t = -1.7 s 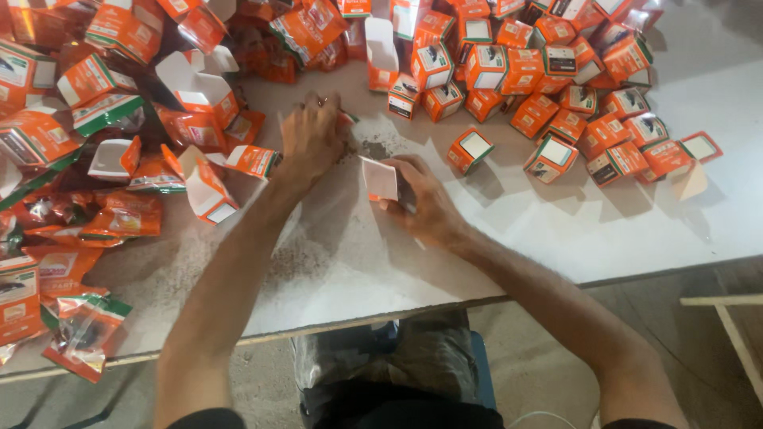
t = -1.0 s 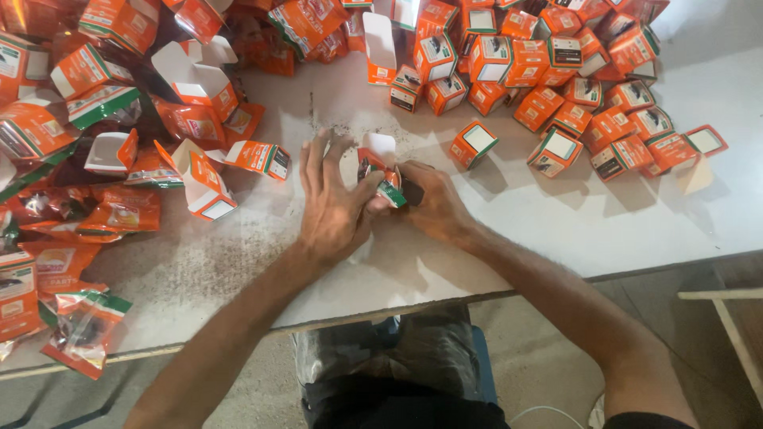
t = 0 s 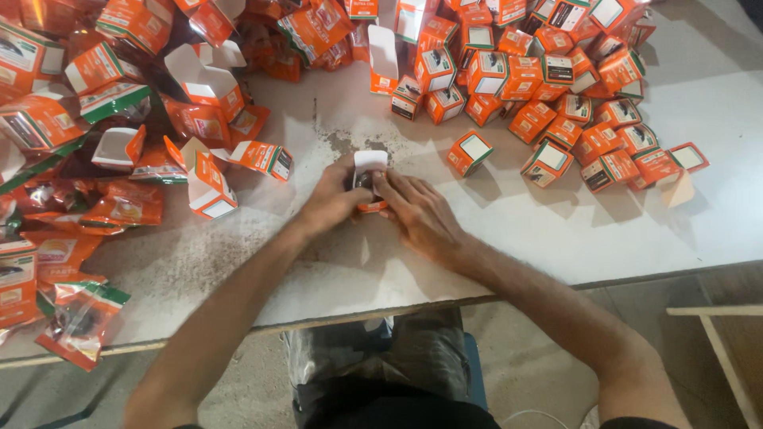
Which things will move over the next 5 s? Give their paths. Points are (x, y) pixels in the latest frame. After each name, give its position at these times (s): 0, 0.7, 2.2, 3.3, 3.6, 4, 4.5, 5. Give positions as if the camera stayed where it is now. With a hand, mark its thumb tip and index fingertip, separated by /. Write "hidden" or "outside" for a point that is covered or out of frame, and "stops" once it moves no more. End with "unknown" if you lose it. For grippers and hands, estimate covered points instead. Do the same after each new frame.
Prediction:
small orange carton: (383, 67) (383, 67) (383, 67) (380, 73) (407, 117) (401, 193) (395, 184) (386, 184)
orange and green plastic packet: hidden hidden hidden hidden (309, 76) (367, 197) (390, 193) (391, 189)
orange and green plastic packet: hidden hidden hidden (355, 85) (350, 111) stops
small orange carton: (469, 153) (469, 153) (534, 129) hidden hidden hidden hidden hidden
heap of closed orange cartons: (545, 87) (545, 87) (600, 75) (592, 73) stops
left hand: (367, 190)/(376, 166) (369, 210)/(377, 183) (570, 89)/(515, 23) (357, 72)/(349, 36) (328, 81)/(307, 60) (380, 220)/(353, 204) (401, 216)/(392, 188) (385, 179)/(384, 169)
right hand: (384, 215)/(377, 176) (385, 212)/(396, 181) (560, 123)/(577, 90) (363, 85)/(383, 27) (389, 142)/(414, 83) (395, 209)/(404, 171) (388, 218)/(393, 181) (383, 213)/(394, 168)

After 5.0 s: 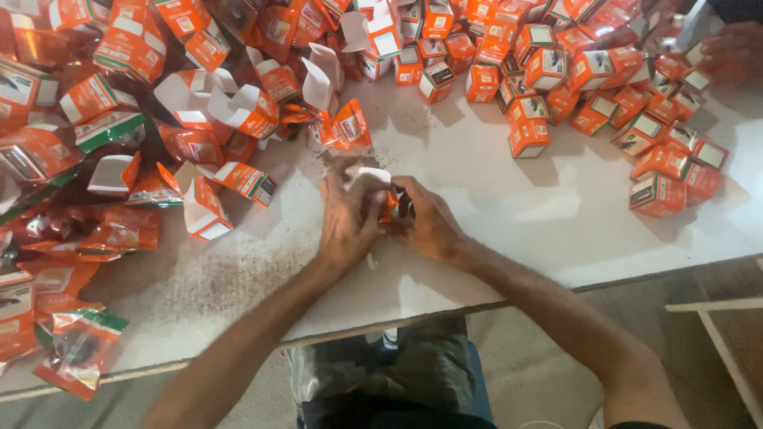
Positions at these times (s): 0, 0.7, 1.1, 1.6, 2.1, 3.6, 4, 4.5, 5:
small orange carton: (205, 209) (205, 209) (205, 209) (205, 209) (205, 209) (225, 199) (389, 189) (384, 197) (386, 202)
orange and green plastic packet: (343, 129) (343, 129) (343, 129) (343, 129) (343, 129) (343, 129) (343, 129) (340, 174) (385, 203)
left hand: (382, 194)/(382, 184) (378, 197)/(374, 176) (376, 194)/(382, 183) (370, 192)/(380, 186) (381, 207)/(371, 185) (226, 223)/(213, 216) (362, 163)/(356, 165) (343, 188)/(338, 165) (378, 204)/(377, 187)
right hand: (382, 227)/(391, 183) (393, 228)/(389, 182) (393, 226)/(385, 191) (391, 223)/(382, 192) (391, 224)/(387, 203) (376, 219)/(388, 161) (379, 209)/(389, 164) (391, 217)/(388, 195) (384, 226)/(384, 196)

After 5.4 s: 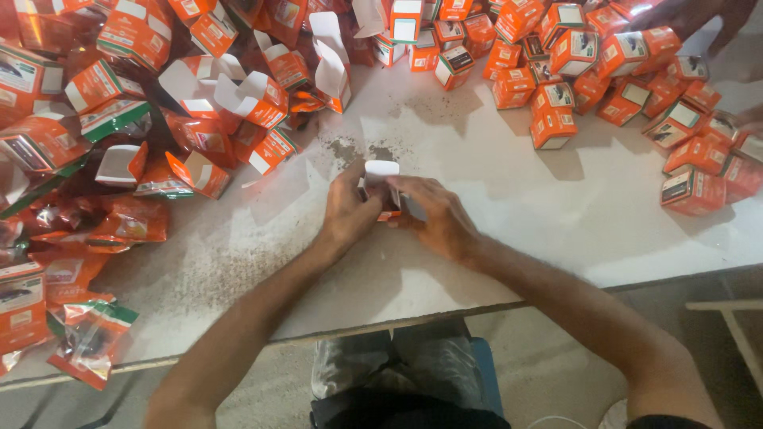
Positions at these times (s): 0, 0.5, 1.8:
left hand: (381, 188)/(385, 172) (379, 189)/(379, 181) (365, 167)/(362, 164)
right hand: (391, 221)/(392, 179) (390, 220)/(396, 200) (396, 189)/(379, 158)

